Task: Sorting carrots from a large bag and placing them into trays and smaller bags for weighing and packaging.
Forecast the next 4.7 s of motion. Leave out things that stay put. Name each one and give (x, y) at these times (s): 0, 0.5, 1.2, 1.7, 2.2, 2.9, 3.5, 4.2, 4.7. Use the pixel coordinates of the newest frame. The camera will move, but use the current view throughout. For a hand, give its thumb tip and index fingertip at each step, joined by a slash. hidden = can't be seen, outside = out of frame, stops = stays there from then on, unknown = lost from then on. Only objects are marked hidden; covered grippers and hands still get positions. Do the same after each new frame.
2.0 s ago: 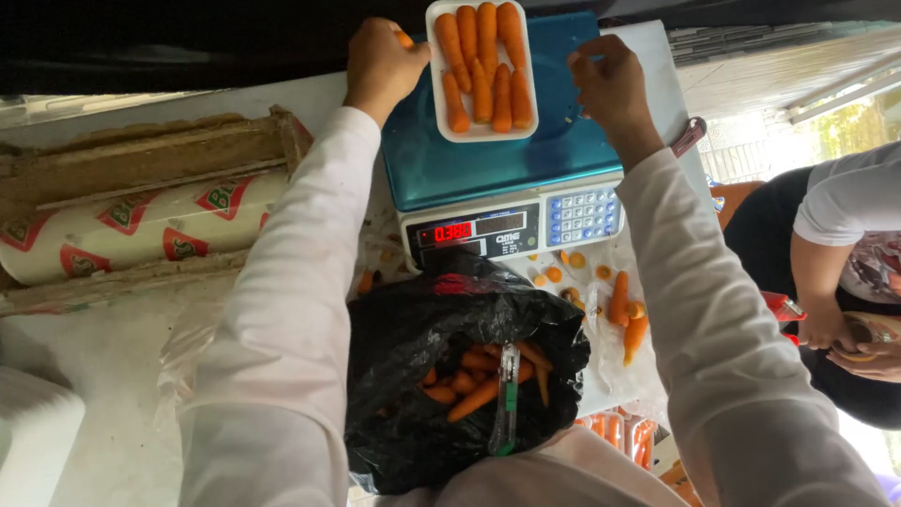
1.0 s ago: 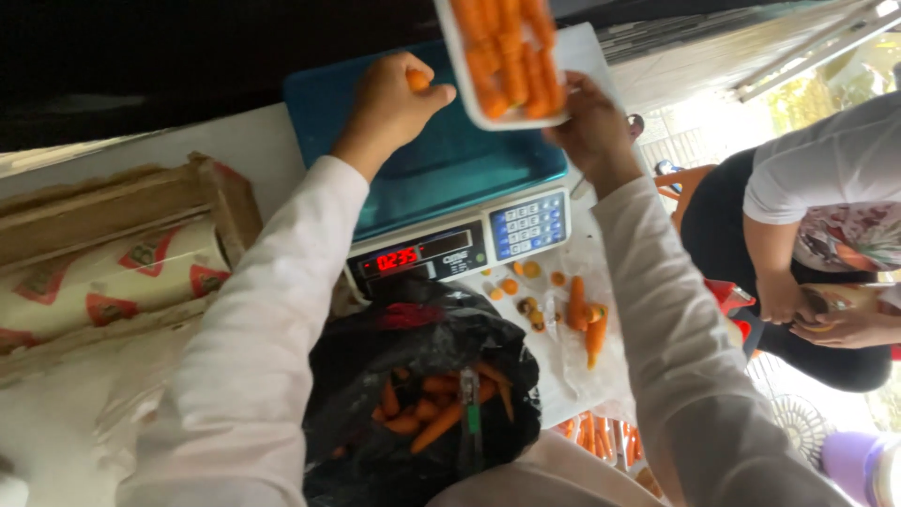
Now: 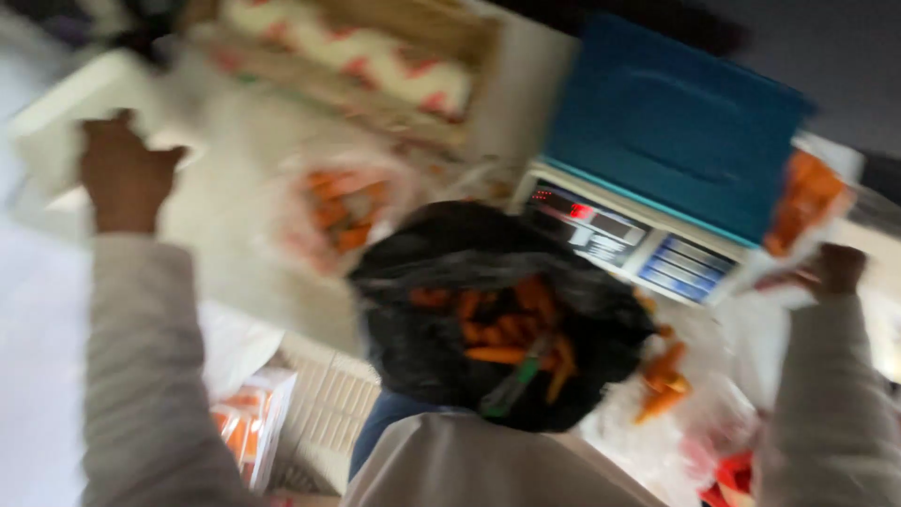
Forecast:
white foam tray: (87, 120) (184, 136) (597, 61) (624, 138) stops
green and clear utility knife: (518, 377) (518, 377) (518, 377) (518, 377) (518, 377) (599, 395) (598, 425) (599, 426) (609, 387)
blunt medium carrot: hidden hidden hidden hidden hidden hidden (544, 342) (550, 366) (521, 267)
left hand: (187, 148)/(140, 116) (192, 149)/(194, 158) (303, 177)/(320, 123) (511, 416)/(490, 416) (553, 360)/(546, 344) (525, 273)/(515, 268) (557, 371)/(562, 339) (560, 380)/(570, 353) (513, 274)/(520, 250)
right hand: (755, 188)/(778, 181) (692, 63)/(688, 41) (640, 89)/(638, 69) (740, 197)/(704, 250) (587, 330)/(608, 326) (591, 351)/(591, 311) (583, 411)/(594, 342) (576, 402)/(573, 351) (592, 317)/(584, 288)

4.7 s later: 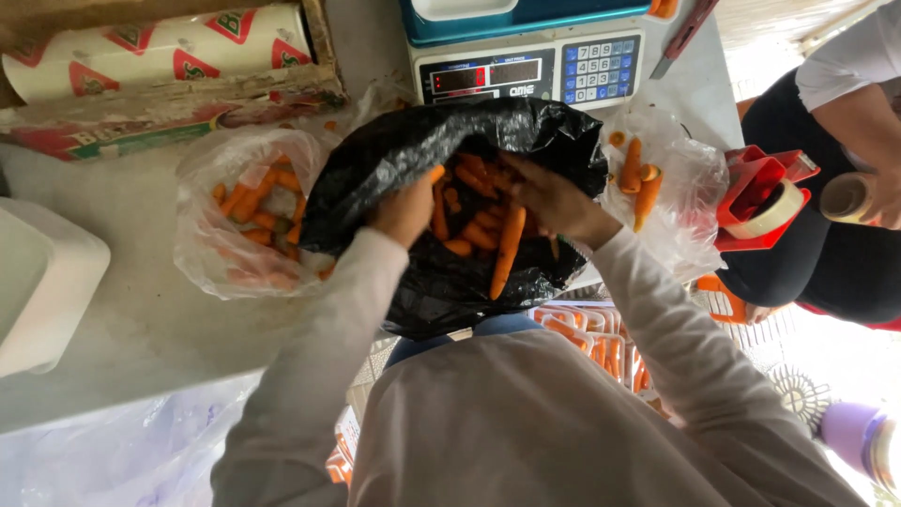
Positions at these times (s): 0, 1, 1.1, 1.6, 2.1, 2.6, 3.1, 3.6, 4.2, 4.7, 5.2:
green and clear utility knife: (549, 237) (525, 243) (530, 239) (523, 226) (517, 221) (548, 244) (512, 243) (517, 247) (495, 261) stops
small carrot: hidden hidden hidden hidden hidden hidden hidden hidden hidden (447, 1) outside
blunt medium carrot: (434, 175) (473, 205) (475, 210) (453, 213) (453, 219) (427, 162) (400, 134) (424, 134) (491, 127) outside outside
long slender carrot: hidden (461, 253) (462, 262) (486, 208) (483, 210) (448, 212) (434, 175) (445, 175) (458, 150) (468, 4) outside
left hand: (428, 184)/(426, 159) (502, 206)/(485, 213) (505, 209)/(478, 231) (495, 212)/(487, 174) (490, 210)/(477, 174) (450, 150)/(434, 134) (409, 120)/(382, 125) (418, 119)/(403, 123) (482, 58)/(467, 43) outside outside
right hand: (518, 188)/(502, 167) (507, 209)/(499, 200) (510, 201)/(504, 191) (522, 231)/(497, 166) (506, 223)/(482, 170) (532, 189)/(508, 152) (516, 187)/(488, 137) (508, 183)/(488, 156) (503, 115)/(505, 59) outside outside

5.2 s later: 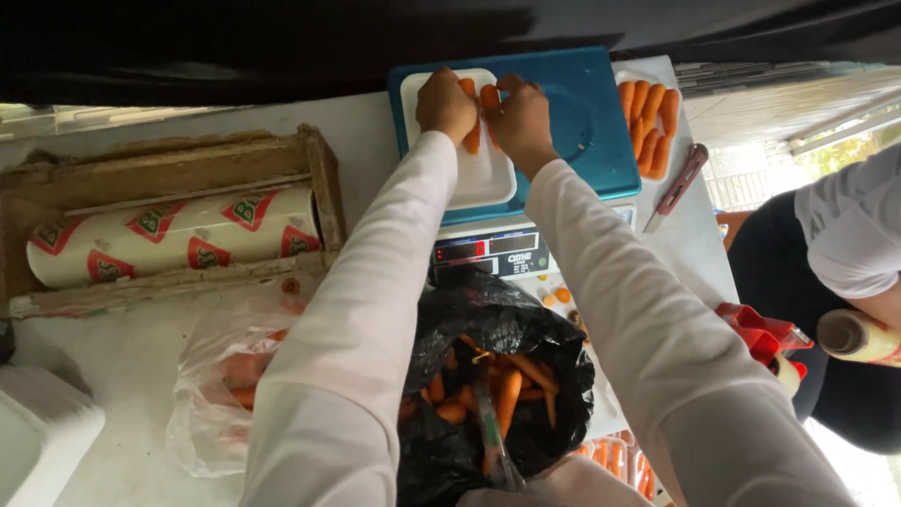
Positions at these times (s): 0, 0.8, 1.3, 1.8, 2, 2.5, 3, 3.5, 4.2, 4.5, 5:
green and clear utility knife: (491, 430) (491, 430) (491, 430) (491, 430) (491, 430) (491, 430) (491, 430) (538, 414) outside (524, 499) (521, 466)
small carrot: (468, 172) (489, 140) (497, 164) (485, 159) stops
tapered carrot: hidden hidden hidden hidden hidden hidden hidden (475, 358) (478, 449) (475, 457) (475, 440)
left hand: (473, 97)/(460, 86) (474, 96)/(473, 89) (462, 114)/(463, 120) (467, 130)/(464, 122) (466, 130)/(460, 118) (461, 116)/(448, 123) (460, 367)/(457, 373) (450, 359)/(459, 357) (475, 461)/(495, 418) (473, 469)/(489, 423) (480, 453)/(482, 415)
right hand: (485, 99)/(494, 88) (507, 114)/(498, 109) (506, 139)/(504, 119) (487, 174)/(493, 161) (492, 166)/(493, 159) (531, 150)/(533, 161) (471, 418)/(493, 366) (522, 414)/(514, 383) (530, 486)/(504, 419) (523, 495)/(499, 432) (521, 445)/(497, 402)

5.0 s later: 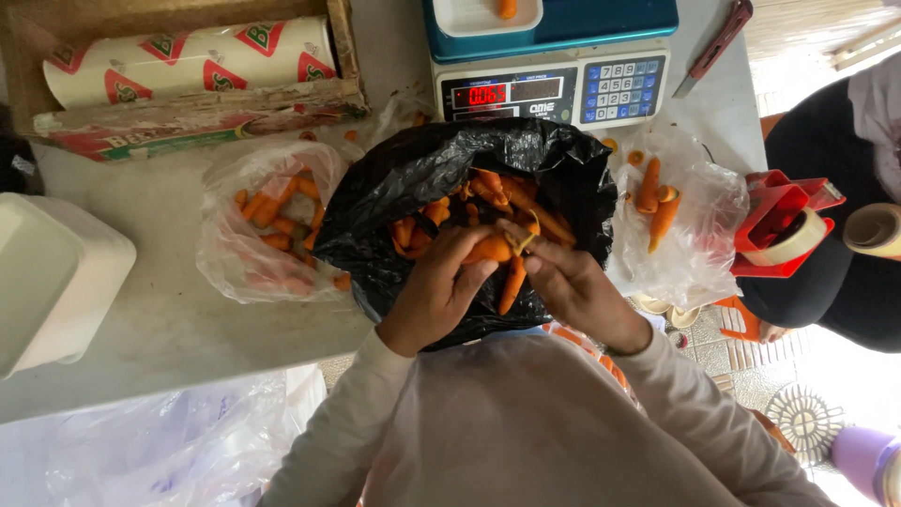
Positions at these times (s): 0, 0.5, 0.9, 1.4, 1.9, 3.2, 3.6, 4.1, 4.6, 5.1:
green and clear utility knife: (535, 265) (557, 283) (572, 296) (513, 273) (506, 271) (525, 282) (479, 262) stops
tapered carrot: (489, 251) (453, 223) (434, 207) (443, 258) (443, 275) (404, 232) (404, 114) outside outside outside
thick short carrot: hidden hidden (482, 201) (472, 234) (463, 245) (448, 204) (460, 148) (544, 76) outside outside
left hand: (494, 261)/(497, 230) (442, 194)/(431, 178) (473, 225)/(471, 177) (487, 256)/(476, 209) (476, 263)/(470, 211) (446, 219)/(449, 190) (440, 132)/(452, 115) outside outside outside
right hand: (535, 257)/(512, 220) (528, 244)/(508, 220) (546, 240)/(520, 193) (519, 279)/(490, 206) (504, 282)/(484, 220) (509, 210)/(484, 176) (498, 203)/(490, 206) (555, 79)/(550, 46) outside (489, 17)/outside

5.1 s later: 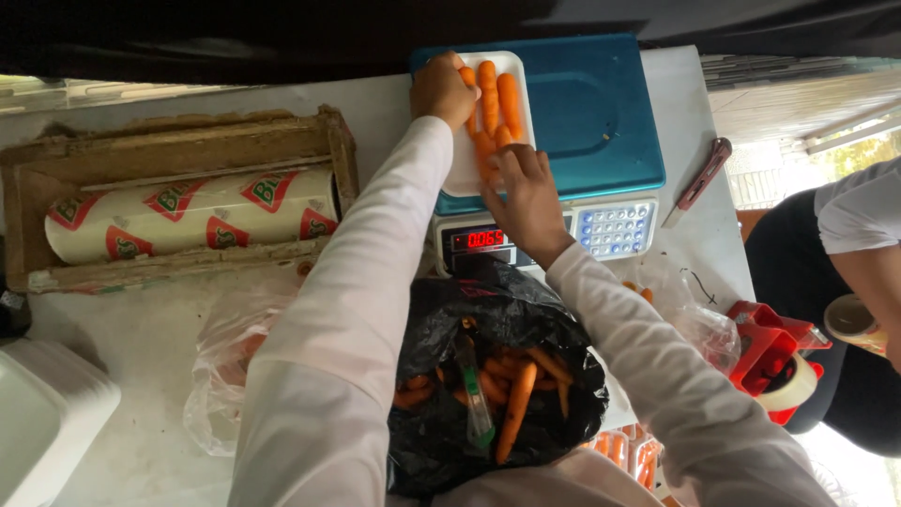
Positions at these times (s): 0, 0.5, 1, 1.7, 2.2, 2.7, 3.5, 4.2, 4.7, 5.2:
green and clear utility knife: (474, 394) (474, 394) (474, 394) (532, 405) (519, 475) (519, 448) (525, 442) (529, 437) (521, 437) (589, 458)
plump carrot: hidden hidden hidden (458, 342) (482, 438) (482, 442) (446, 336) (467, 415) (465, 428) (448, 441)
short conical carrot: hidden hidden hidden hidden hidden hidden hidden (496, 404) (489, 414) (485, 439)
left hand: (476, 91)/(469, 72) (475, 85)/(464, 67) (539, 367)/(489, 391) (444, 363)/(449, 351) (500, 458)/(506, 436) (500, 460)/(500, 440) (451, 338)/(446, 341) (509, 428)/(511, 382) (502, 430)/(504, 395) (512, 459)/(492, 407)
right hand: (489, 176)/(493, 160) (490, 173)/(501, 145) (516, 404)/(519, 392) (530, 420)/(503, 352) outside/(506, 426) (528, 474)/(496, 420) (521, 403)/(502, 362) (548, 478)/(525, 398) (525, 482)/(505, 409) (561, 410)/(531, 366)

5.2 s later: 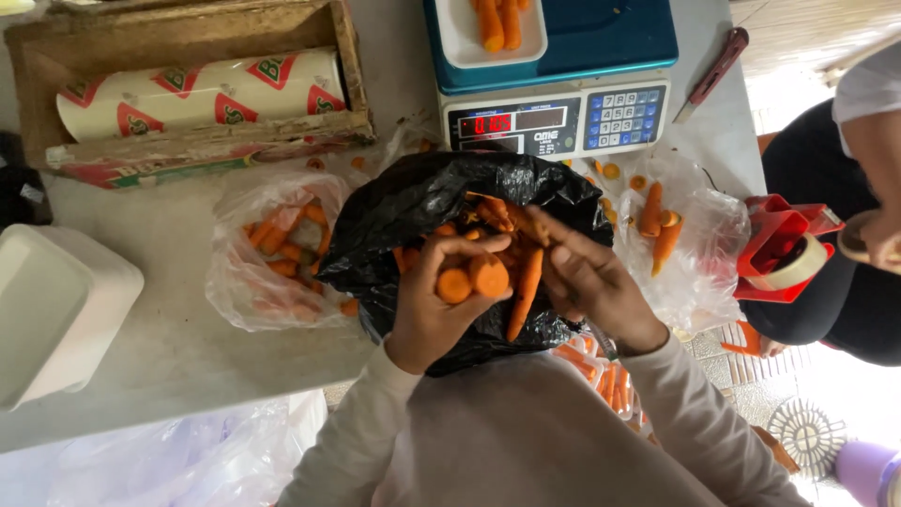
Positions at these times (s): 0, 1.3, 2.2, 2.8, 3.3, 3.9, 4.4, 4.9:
green and clear utility knife: (591, 321) (543, 306) (541, 302) (541, 302) (541, 302) (541, 302) (541, 302) (534, 287)
plump carrot: (453, 284) (477, 256) (449, 33) (453, 7) outside outside stops
short conical carrot: (489, 275) (532, 220) (465, 22) stops
left hand: (514, 289)/(495, 244) (520, 251)/(508, 213) (474, 30)/(455, 42) outside outside outside (449, 135)/(433, 131) (473, 227)/(468, 226)
right hand: (563, 256)/(533, 217) (554, 222)/(558, 200) outside/(543, 1) (515, 46)/(510, 24) (516, 46)/(509, 23) (618, 25)/(643, 15) (614, 112)/(612, 116) (518, 280)/(533, 264)

